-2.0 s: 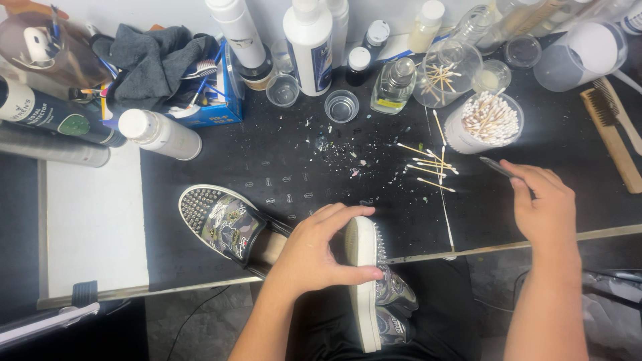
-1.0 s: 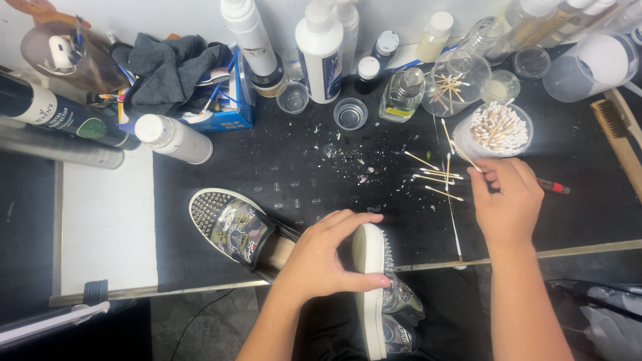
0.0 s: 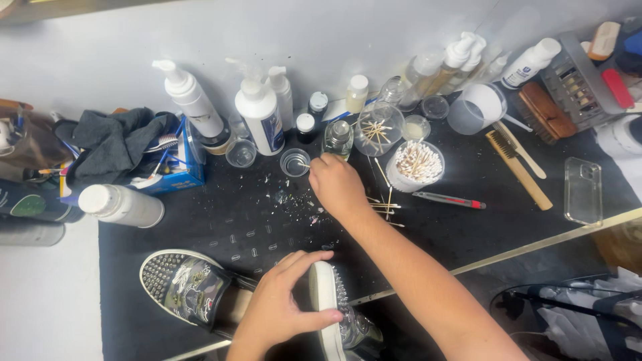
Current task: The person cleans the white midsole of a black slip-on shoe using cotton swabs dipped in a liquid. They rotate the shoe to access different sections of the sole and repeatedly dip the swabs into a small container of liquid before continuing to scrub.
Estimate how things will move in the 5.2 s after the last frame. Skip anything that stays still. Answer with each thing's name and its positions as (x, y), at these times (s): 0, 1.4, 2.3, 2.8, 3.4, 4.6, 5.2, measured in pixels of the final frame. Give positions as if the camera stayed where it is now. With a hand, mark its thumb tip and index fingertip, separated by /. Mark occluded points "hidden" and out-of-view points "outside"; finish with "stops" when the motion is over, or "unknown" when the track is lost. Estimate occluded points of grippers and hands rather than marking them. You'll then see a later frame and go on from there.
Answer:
studded camouflage slip-on shoe with white sole: (339, 319) (334, 328) (328, 329) stops
wooden cotton swab: (307, 165) (341, 276) (341, 287) (342, 287) (334, 280) (342, 289) (341, 288)
left hand: (340, 318)/(329, 253) (337, 321)/(323, 262) stops
right hand: (312, 173)/(316, 171) (341, 284)/(339, 274) (340, 288)/(337, 279) (342, 290)/(337, 281) (340, 283)/(331, 274) (334, 293)/(338, 284) (332, 291)/(339, 283)

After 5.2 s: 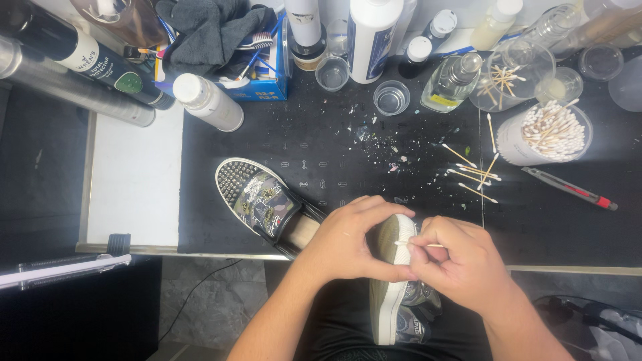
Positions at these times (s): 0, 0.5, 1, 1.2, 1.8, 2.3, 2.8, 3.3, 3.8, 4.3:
wooden cotton swab: (421, 245) (424, 244) (419, 247) (420, 246) (418, 254) (418, 253) (421, 242) (424, 238) (429, 231) (427, 244)
right hand: (409, 245)/(420, 239) (412, 249)/(422, 243) (408, 252)/(420, 246) (409, 253)/(421, 248) (406, 256)/(421, 251) (404, 258)/(420, 254) (408, 249)/(423, 246) (409, 243)/(426, 243) (412, 236)/(428, 238) (411, 243)/(427, 245)

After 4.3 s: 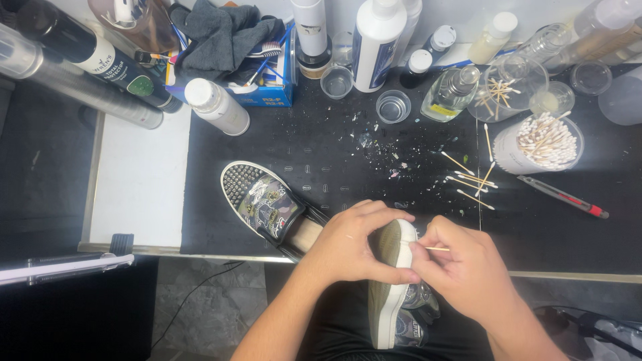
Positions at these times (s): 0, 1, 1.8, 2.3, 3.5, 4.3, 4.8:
studded camouflage slip-on shoe with white sole: (397, 285) (400, 287) (395, 283) (395, 283) (404, 283) (411, 280) (411, 280)
wooden cotton swab: (428, 248) (420, 253) (452, 224) (460, 204) (425, 235) (369, 183) (358, 177)
left hand: (412, 281)/(407, 222) (411, 279)/(416, 216) (399, 275)/(388, 248) outside (418, 281)/(408, 221) (370, 183)/(366, 181) (388, 206)/(388, 170)
right hand: (412, 247)/(429, 249) (409, 251)/(425, 250) (440, 225)/(442, 224) (453, 212)/(451, 201) (414, 235)/(428, 238) (466, 199)/(470, 196) (543, 194)/(555, 191)

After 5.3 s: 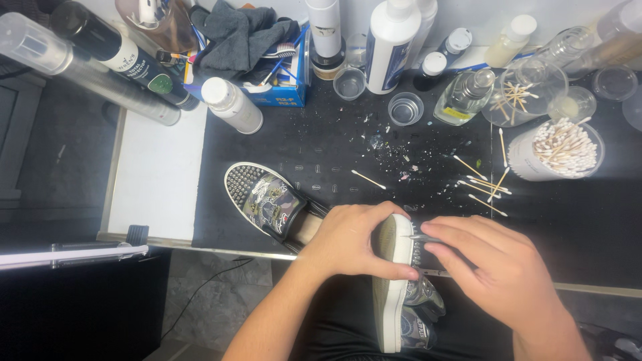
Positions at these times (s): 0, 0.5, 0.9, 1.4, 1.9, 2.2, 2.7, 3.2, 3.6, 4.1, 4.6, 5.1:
right hand: (433, 248)/(433, 227) (424, 246)/(422, 230) (423, 244)/(425, 226) (418, 240)/(421, 226) (421, 242)/(425, 228) (419, 243)/(424, 228) (419, 241)/(427, 230) (420, 244)/(429, 233) stops

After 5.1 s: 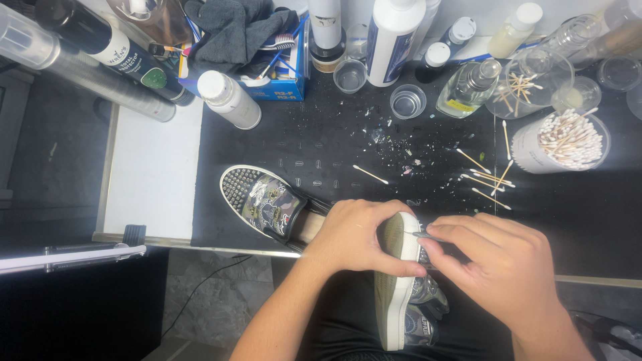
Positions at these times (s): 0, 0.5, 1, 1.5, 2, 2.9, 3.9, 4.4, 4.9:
gray and red utility knife: (441, 241) (439, 255) (441, 247) (441, 244) (442, 246) (593, 198) (620, 210) stops
wooden cotton swab: (370, 174) (370, 174) (370, 174) (370, 174) (370, 174) (370, 174) (371, 179) (394, 159) (575, 24)
wooden cotton swab: (492, 199) (492, 199) (492, 199) (492, 199) (492, 199) (492, 199) (491, 198) (490, 196) (517, 193)
left hand: (420, 276)/(408, 223) (419, 274)/(407, 222) (419, 274)/(407, 222) (420, 275)/(406, 224) (421, 275)/(408, 225) (397, 203)/(406, 215) (351, 172)/(361, 159) (382, 161)/(383, 155) (575, 69)/(579, 44)
right hand: (427, 242)/(436, 231) (420, 252)/(432, 241) (424, 248)/(434, 241) (423, 249)/(435, 238) (421, 246)/(433, 235) (580, 199)/(586, 192) (497, 207)/(506, 203) (496, 209)/(505, 207) (511, 204)/(520, 192)

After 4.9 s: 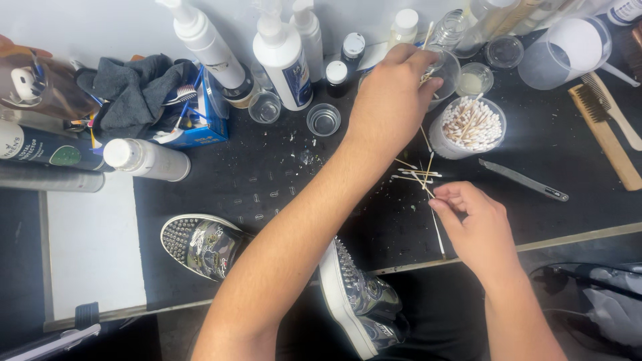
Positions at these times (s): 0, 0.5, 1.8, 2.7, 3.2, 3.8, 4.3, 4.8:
studded camouflage slip-on shoe with white sole: (358, 299) (358, 299) (355, 286) (349, 281) (351, 277) (347, 269) stops
wooden cotton swab: (430, 193) (417, 174) (331, 125) (434, 91) hidden hidden hidden hidden
wooden cotton swab: (405, 163) (405, 163) (405, 163) (405, 163) (395, 159) (336, 123) stops
left hand: (437, 77)/(434, 56) (319, 202)/(321, 187) (310, 297)/(335, 242) (308, 294)/(334, 241) (312, 294)/(337, 243) (308, 292)/(333, 240) (306, 293)/(330, 241) (306, 297)/(330, 245)
right hand: (432, 203)/(438, 190) (415, 186)/(416, 178) (338, 127)/(332, 123) (426, 94)/(439, 82) (399, 164)/(403, 163) (343, 127)/(343, 119) (340, 129)/(345, 125) (341, 129)/(346, 126)

